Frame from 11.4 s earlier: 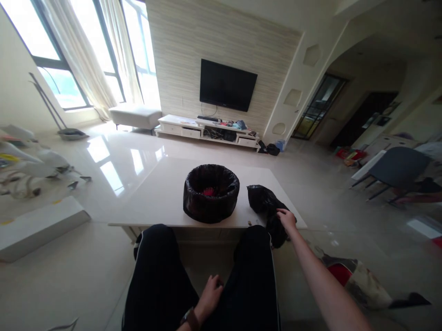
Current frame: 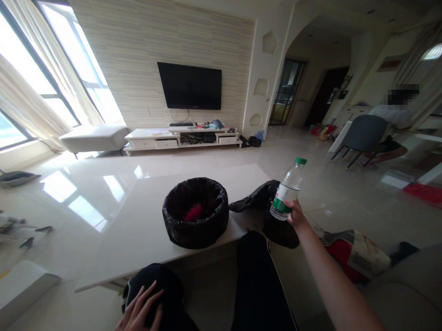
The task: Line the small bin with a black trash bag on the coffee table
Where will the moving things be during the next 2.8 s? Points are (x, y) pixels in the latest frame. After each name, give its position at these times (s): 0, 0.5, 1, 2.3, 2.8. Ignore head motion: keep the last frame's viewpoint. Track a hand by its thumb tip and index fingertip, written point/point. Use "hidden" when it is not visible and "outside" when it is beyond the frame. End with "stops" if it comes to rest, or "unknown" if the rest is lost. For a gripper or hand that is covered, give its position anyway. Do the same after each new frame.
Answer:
clear water bottle with green cap: (287, 191) (269, 209) (277, 217) (317, 265) (312, 277)
right hand: (281, 202)/(278, 194) (266, 213)/(266, 213) (269, 221)/(274, 217) (315, 256)/(317, 237) (310, 270)/(309, 247)

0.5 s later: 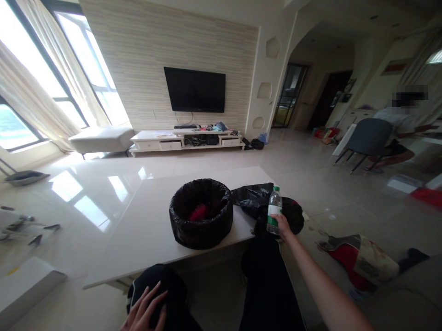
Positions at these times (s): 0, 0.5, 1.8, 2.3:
clear water bottle with green cap: (274, 211) (282, 219) (325, 267) (320, 279)
right hand: (271, 215)/(271, 215) (275, 223)/(279, 219) (323, 258)/(325, 239) (318, 271)/(316, 249)

